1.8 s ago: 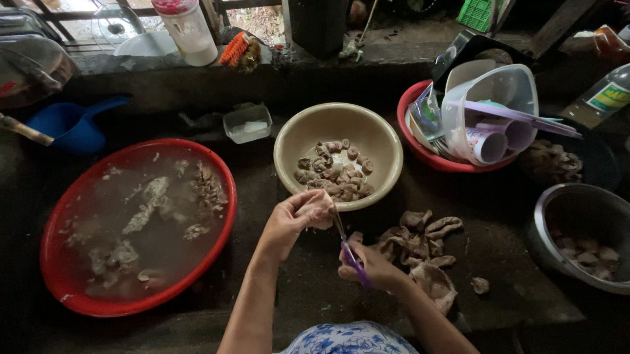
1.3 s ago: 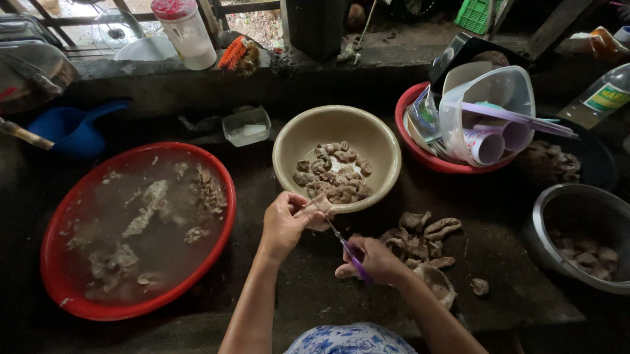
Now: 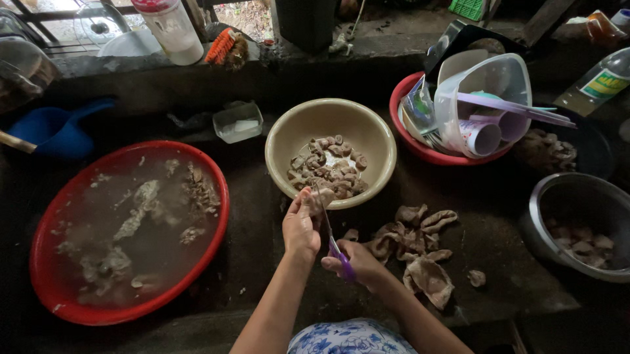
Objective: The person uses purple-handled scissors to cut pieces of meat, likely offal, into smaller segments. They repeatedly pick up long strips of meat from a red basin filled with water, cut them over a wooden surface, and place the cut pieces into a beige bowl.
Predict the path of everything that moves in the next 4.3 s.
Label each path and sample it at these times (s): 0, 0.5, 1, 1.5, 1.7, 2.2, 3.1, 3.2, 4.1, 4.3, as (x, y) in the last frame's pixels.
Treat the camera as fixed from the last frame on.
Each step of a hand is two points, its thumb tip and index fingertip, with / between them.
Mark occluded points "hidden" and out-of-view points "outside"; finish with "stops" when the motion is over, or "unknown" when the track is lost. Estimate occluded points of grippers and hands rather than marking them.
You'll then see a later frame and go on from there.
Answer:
purple-handled scissors: (334, 245) (386, 241) (394, 252) (379, 265) (371, 259) (357, 241) (341, 243) (343, 243) (344, 243) (364, 285)
short strip of intestine: (350, 236) (350, 236) (348, 248) (349, 243) (340, 229) (329, 210) (315, 203) (307, 207) (300, 201) hidden
left hand: (303, 194)/(308, 189) (320, 188)/(313, 179) (345, 242)/(346, 242) (347, 247)/(345, 245) (338, 233)/(343, 236) (327, 219)/(328, 214) (315, 213)/(315, 204) (311, 208)/(313, 200) (305, 186)/(299, 177) (285, 200)/(277, 191)
right hand: (324, 262)/(331, 258) (376, 237)/(373, 250) (378, 264)/(376, 268) (361, 280)/(369, 276) (357, 287)/(372, 275) (343, 265)/(363, 253) (327, 267)/(347, 258) (330, 265)/(350, 259) (328, 261)/(342, 263) (356, 301)/(370, 301)

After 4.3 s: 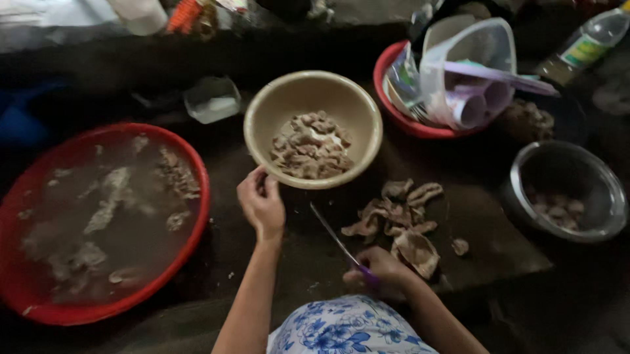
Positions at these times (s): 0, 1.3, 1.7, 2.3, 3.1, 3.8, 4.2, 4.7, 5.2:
purple-handled scissors: (353, 262) (428, 250) (397, 246) (409, 255) (406, 258) (437, 290) (421, 300) (413, 292) (435, 284)
bunch of long intestines: hidden hidden hidden (142, 251) (156, 168) (295, 224) (302, 226) stops
thick piece of intestine: hidden hidden hidden hidden hidden (354, 230) (369, 232) (417, 233) (413, 225)
left hand: (272, 177)/(263, 168) (203, 210)/(197, 207) (171, 241)/(152, 239) (154, 235)/(152, 232) (196, 151)/(182, 108) (315, 233)/(312, 208) (363, 241)/(372, 229) (416, 250)/(403, 228) (413, 228)/(417, 221)
right hand: (345, 277)/(359, 276) (415, 267)/(418, 272) (386, 263)/(388, 266) (392, 269)/(394, 278) (389, 272)/(389, 278) (417, 294)/(419, 304) (403, 300)/(405, 295) (398, 300)/(395, 296) (422, 292)/(421, 295)

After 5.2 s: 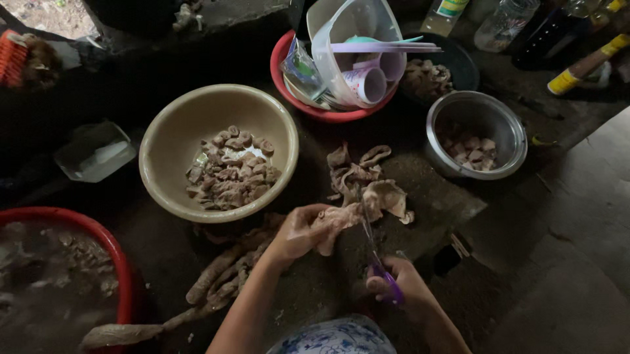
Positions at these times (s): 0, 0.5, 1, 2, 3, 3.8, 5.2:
purple-handled scissors: (379, 264) (362, 264) (289, 250) (274, 240) (267, 253) (275, 240) (279, 238)
thick piece of intestine: (339, 220) (318, 222) (240, 218) (222, 216) (221, 216) (230, 206) (232, 211)
left hand: (338, 225)/(342, 214) (316, 223)/(320, 221) (247, 219)/(251, 208) (227, 214)/(224, 201) (225, 219)/(215, 212) (234, 214)/(233, 202) (229, 224)/(233, 209)
right hand: (369, 278)/(372, 278) (344, 273)/(353, 276) (285, 276)/(289, 263) (270, 268)/(284, 259) (262, 282)/(269, 263) (267, 268)/(277, 254) (269, 264)/(272, 252)

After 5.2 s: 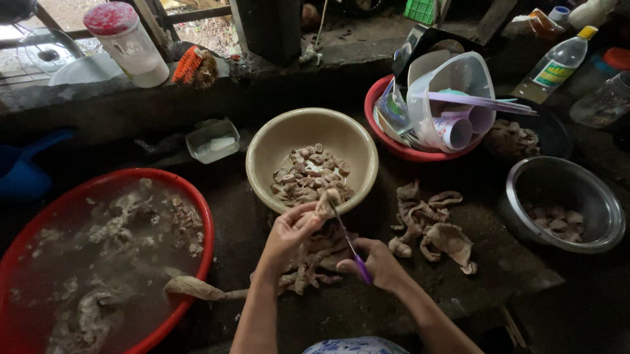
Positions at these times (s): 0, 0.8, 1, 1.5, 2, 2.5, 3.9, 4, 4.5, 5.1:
purple-handled scissors: (351, 247) (350, 248) (344, 251) (342, 245) (345, 244) (340, 246) (341, 244) (339, 246) (338, 248) (339, 242)
thick piece of intestine: (321, 208) (308, 211) (312, 212) (309, 216) (307, 214) (312, 215) (308, 212) (308, 211) (313, 211) (310, 204)
left hand: (318, 218)/(321, 207) (303, 210)/(311, 206) (307, 211)/(314, 206) (305, 205)/(314, 196) (307, 210)/(310, 198) (313, 211)/(312, 199) (308, 211)/(307, 200) (308, 208)/(307, 199) (314, 212)/(313, 201) (311, 211)/(307, 200)
right hand: (338, 266)/(340, 258) (339, 267)/(346, 265) (334, 270)/(338, 263) (332, 267)/(338, 264) (336, 265)/(348, 262) (327, 268)/(340, 259) (325, 262)/(342, 259) (324, 266)/(338, 263) (325, 269)/(338, 261) (326, 264)/(339, 260)

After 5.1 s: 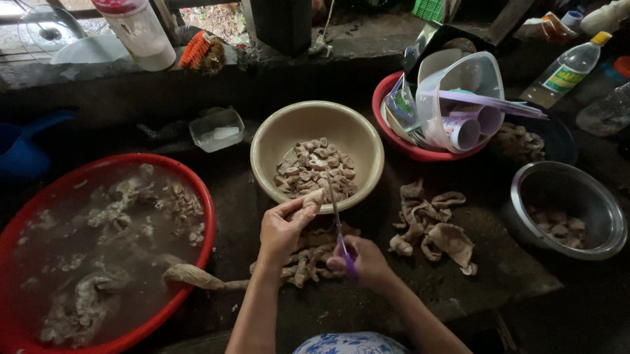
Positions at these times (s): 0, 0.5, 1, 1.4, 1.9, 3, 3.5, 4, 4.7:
purple-handled scissors: (341, 240) (338, 249) (339, 254) (341, 246) (346, 247) (412, 303) (404, 307) (408, 286) (353, 256)
thick piece of intestine: (314, 201) (312, 205) (317, 212) (316, 199) (329, 194) hidden hidden hidden hidden
long pale strip of intestine: hidden hidden hidden hidden hidden (339, 244) (385, 220) (377, 242) (322, 213)
left hand: (315, 208)/(311, 197) (314, 212)/(311, 196) (315, 215)/(314, 212) (308, 206)/(313, 200) (324, 197)/(323, 194) (337, 238)/(331, 236) (395, 201)/(401, 193) (377, 245)/(369, 233) (324, 215)/(321, 204)
right hand: (327, 261)/(340, 258) (326, 270)/(342, 267) (331, 279)/(338, 266) (331, 268)/(338, 266) (334, 267)/(346, 269) (399, 315)/(392, 315) (418, 332)/(387, 314) (403, 300)/(403, 308) (346, 281)/(350, 271)

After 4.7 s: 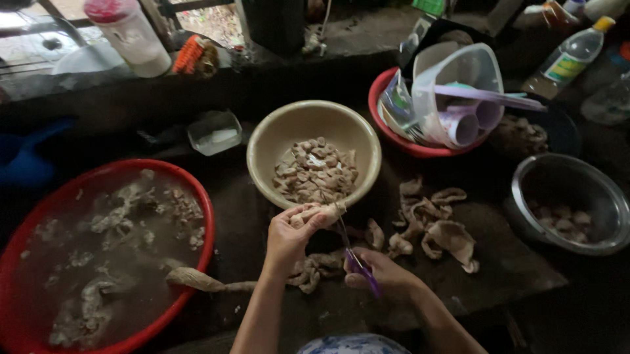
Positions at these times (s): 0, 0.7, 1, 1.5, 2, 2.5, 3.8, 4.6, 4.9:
purple-handled scissors: (352, 256) (341, 244) (349, 245) (337, 243) (330, 245) (339, 242) stops
long pale strip of intestine: (320, 214) (311, 208) (313, 204) (311, 203) (299, 209) (304, 205) (310, 207) (312, 207) (306, 208)
left hand: (322, 217)/(319, 205) (320, 217)/(312, 199) (309, 214)/(309, 202) (313, 209)/(312, 203) (298, 201)/(304, 195) (304, 213)/(302, 201) (308, 208)/(311, 202) (310, 211)/(315, 209) (307, 209)/(311, 204)
right hand: (345, 281)/(350, 271) (335, 269)/(342, 259) (340, 264)/(349, 260) (325, 264)/(335, 256) (321, 268)/(327, 260) (326, 261)/(339, 257) (328, 268)/(332, 262) (326, 270)/(335, 261) (327, 268)/(341, 264)

